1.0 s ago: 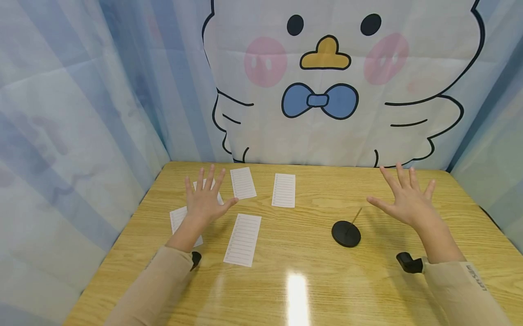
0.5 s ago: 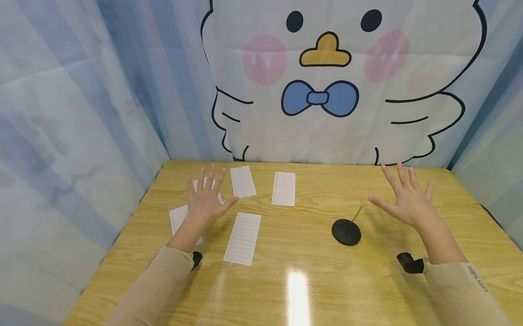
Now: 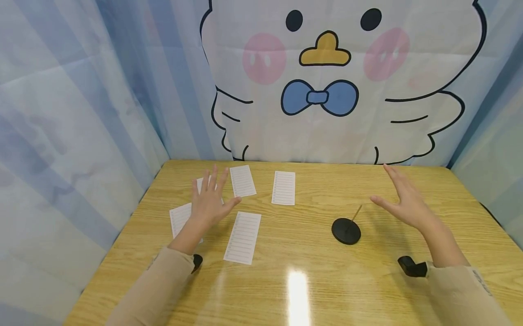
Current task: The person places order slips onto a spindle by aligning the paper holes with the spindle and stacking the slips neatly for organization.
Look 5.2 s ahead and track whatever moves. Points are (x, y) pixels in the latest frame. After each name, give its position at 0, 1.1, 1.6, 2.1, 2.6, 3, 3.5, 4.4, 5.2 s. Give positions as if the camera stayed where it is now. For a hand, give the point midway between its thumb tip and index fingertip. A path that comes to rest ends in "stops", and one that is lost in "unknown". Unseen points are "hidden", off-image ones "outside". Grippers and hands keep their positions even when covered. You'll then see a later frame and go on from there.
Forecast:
left hand: (236, 183) (248, 216) (243, 226) (243, 229) (243, 230) (244, 232) (244, 234) (246, 233) (246, 226)
right hand: (378, 181) (352, 217) (348, 223) (351, 231) unknown

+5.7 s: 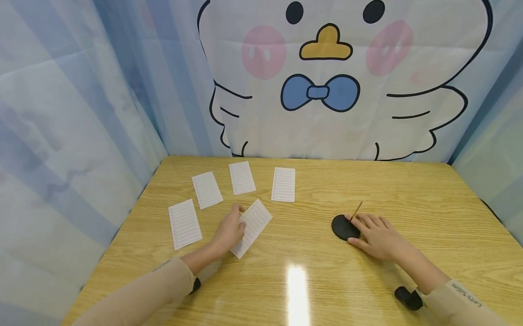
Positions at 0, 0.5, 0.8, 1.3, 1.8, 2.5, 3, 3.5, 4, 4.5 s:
white lined order slip: (251, 228) (257, 227) (269, 224) (294, 213) (323, 209) (345, 205) (349, 206) (350, 205) (349, 206) (348, 210)
left hand: (246, 215) (254, 213) (266, 209) (288, 200) (314, 194) (336, 191) (340, 196) (338, 207) (335, 208) (334, 212)
right hand: (349, 228) (349, 228) (352, 221) (369, 189) (366, 179) (365, 181) (367, 183) (370, 185) (369, 188) (368, 191)

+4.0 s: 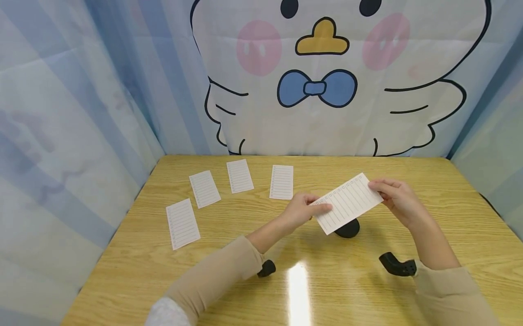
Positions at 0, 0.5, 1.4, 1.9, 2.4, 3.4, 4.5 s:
white lined order slip: (346, 204) (346, 207) (346, 211) (343, 216) (338, 222) (334, 226) (332, 226)
left hand: (332, 206) (332, 209) (333, 214) (330, 217) (324, 224) (317, 224) (316, 227)
right hand: (367, 185) (365, 189) (363, 192) (360, 197) (357, 206) (354, 215) (354, 220)

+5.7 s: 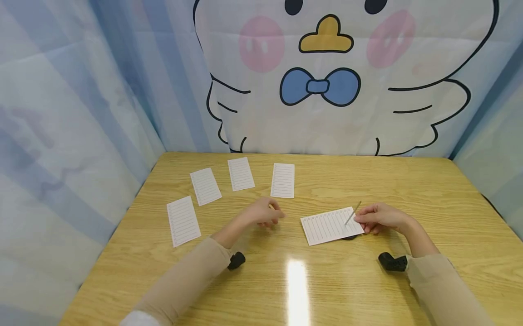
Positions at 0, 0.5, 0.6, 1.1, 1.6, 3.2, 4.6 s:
white lined order slip: (184, 221) (184, 221) (184, 221) (184, 221) (184, 221) (185, 217) (200, 205)
left hand: (284, 214) (247, 202) (238, 202) (198, 205) (184, 211) (184, 211) (193, 195)

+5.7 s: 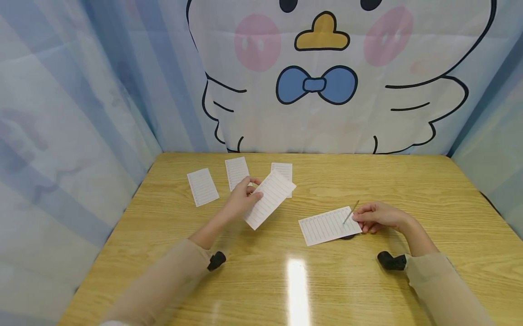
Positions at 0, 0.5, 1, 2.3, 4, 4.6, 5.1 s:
white lined order slip: (269, 199) (294, 197) (321, 197) (339, 200) (342, 204) (343, 206) (344, 208)
left hand: (263, 188) (290, 187) (316, 185) (336, 188) (318, 198) (319, 200) (320, 204)
right hand: (354, 219) (353, 216) (361, 206) (365, 185) (367, 193) (367, 195) (366, 198)

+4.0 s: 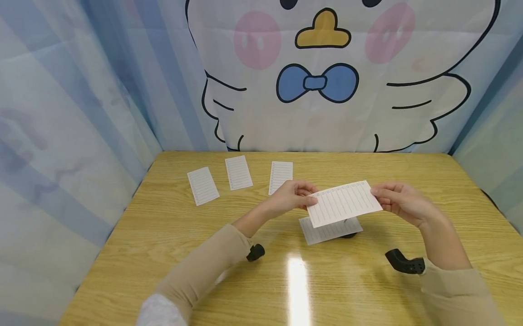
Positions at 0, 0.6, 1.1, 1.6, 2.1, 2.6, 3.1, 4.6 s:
white lined order slip: (343, 203) (344, 205) (345, 207) (343, 208) (335, 219) (332, 224) stops
left hand: (319, 197) (319, 199) (321, 203) (320, 205) (313, 213) (311, 217) stops
right hand: (368, 192) (368, 194) (366, 197) (363, 199) (358, 210) (355, 215) (353, 218) (353, 219)

